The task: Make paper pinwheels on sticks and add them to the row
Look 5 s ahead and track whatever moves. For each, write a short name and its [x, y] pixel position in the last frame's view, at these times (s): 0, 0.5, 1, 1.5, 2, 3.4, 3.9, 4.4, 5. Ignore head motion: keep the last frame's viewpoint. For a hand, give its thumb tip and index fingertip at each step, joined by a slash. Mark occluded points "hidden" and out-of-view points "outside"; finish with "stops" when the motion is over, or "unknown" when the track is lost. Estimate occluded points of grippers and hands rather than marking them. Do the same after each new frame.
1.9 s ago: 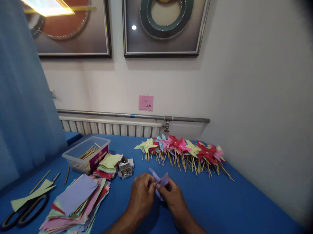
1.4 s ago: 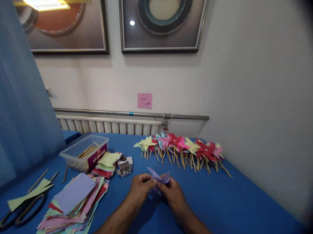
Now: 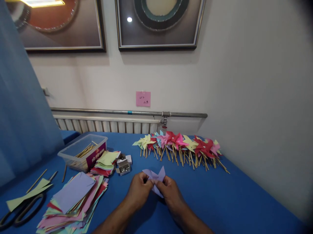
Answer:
left hand: [155, 179]/[155, 182] [155, 178]/[152, 181] [152, 178]/[152, 179] [152, 179]/[152, 178] [152, 176]/[151, 178] [154, 177]/[151, 179] [155, 174]/[151, 179] stops
right hand: [151, 178]/[150, 179] [152, 178]/[151, 178] [158, 176]/[159, 164] [158, 174]/[160, 165] [154, 176]/[155, 172] [154, 178]/[153, 173] stops

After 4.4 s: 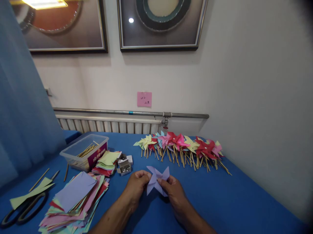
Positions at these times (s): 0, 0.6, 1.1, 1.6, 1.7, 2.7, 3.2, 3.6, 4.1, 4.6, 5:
left hand: [155, 173]/[151, 179] [157, 175]/[152, 180] [157, 176]/[152, 181] [148, 172]/[151, 174] [149, 174]/[154, 172] [154, 180]/[160, 179] [150, 175]/[155, 172] [152, 177]/[156, 179] [155, 183]/[157, 171] [155, 183]/[157, 171] [156, 184]/[159, 175]
right hand: [156, 177]/[155, 175] [156, 178]/[154, 175] [155, 178]/[153, 175] [157, 179]/[156, 180] [157, 180]/[157, 182] [157, 181]/[156, 183] [157, 178]/[155, 176] [159, 175]/[158, 172] [160, 176]/[160, 176] [158, 177]/[158, 175] [159, 176]/[157, 173]

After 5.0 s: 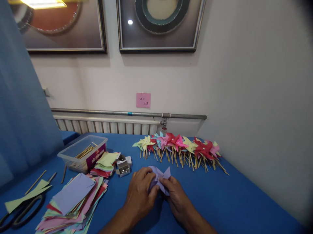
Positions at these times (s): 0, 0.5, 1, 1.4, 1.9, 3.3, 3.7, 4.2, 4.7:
purple paper pinwheel: [160, 178] [158, 180] [155, 182] [152, 180] [151, 180] [151, 179] [152, 180] [151, 179] [153, 180]
left hand: [155, 184]/[158, 176] [158, 179]/[156, 180] [158, 183]/[156, 181] [153, 179]/[151, 180] [152, 178]/[153, 180] [153, 178]/[153, 179] [154, 180]/[152, 181] [151, 176]/[151, 177] [154, 180]/[153, 181]
right hand: [158, 176]/[156, 174] [155, 178]/[153, 174] [152, 180]/[151, 177] [154, 179]/[153, 174] [156, 177]/[158, 181] [156, 175]/[153, 178] [153, 181]/[153, 174] [164, 168]/[159, 173] [153, 181]/[154, 171]

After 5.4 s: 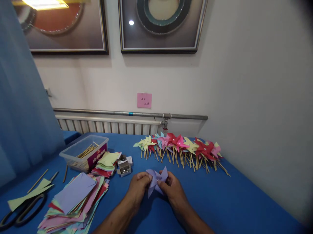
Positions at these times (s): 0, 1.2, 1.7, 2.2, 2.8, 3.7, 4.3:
left hand: [154, 176]/[151, 182] [158, 183]/[159, 180] [157, 184]/[159, 180] [158, 183]/[158, 181] [158, 183]/[159, 180] [159, 183]/[158, 181] [156, 182]/[155, 181]
right hand: [157, 180]/[158, 172] [153, 182]/[155, 178] [153, 183]/[155, 177] [155, 182]/[156, 177] [154, 182]/[155, 177] [154, 182]/[153, 178] [154, 181]/[155, 180]

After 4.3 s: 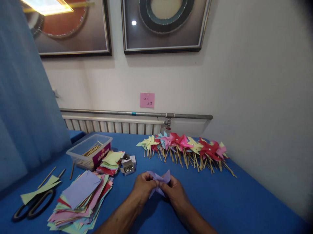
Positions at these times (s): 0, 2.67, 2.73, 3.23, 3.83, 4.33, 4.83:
thin wooden stick: hidden hidden hidden hidden [94, 128] [147, 163] [147, 165]
left hand: [160, 182]/[158, 180] [101, 146]/[100, 149] [102, 146]/[100, 149] unknown

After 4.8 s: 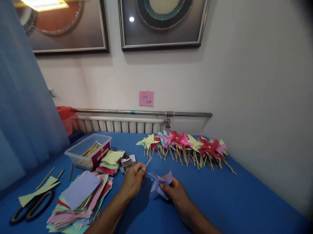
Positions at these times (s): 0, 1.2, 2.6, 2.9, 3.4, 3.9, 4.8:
thin wooden stick: [147, 164] [149, 178] [151, 180] [152, 180] hidden hidden hidden
left hand: [145, 167]/[146, 172] [150, 177]/[149, 183] [149, 184]/[150, 189] stops
right hand: [159, 183]/[160, 182] [159, 179]/[160, 178] [159, 179]/[160, 179] [159, 179]/[160, 178] [159, 178]/[160, 178] [159, 178]/[160, 177] [159, 176]/[159, 174]

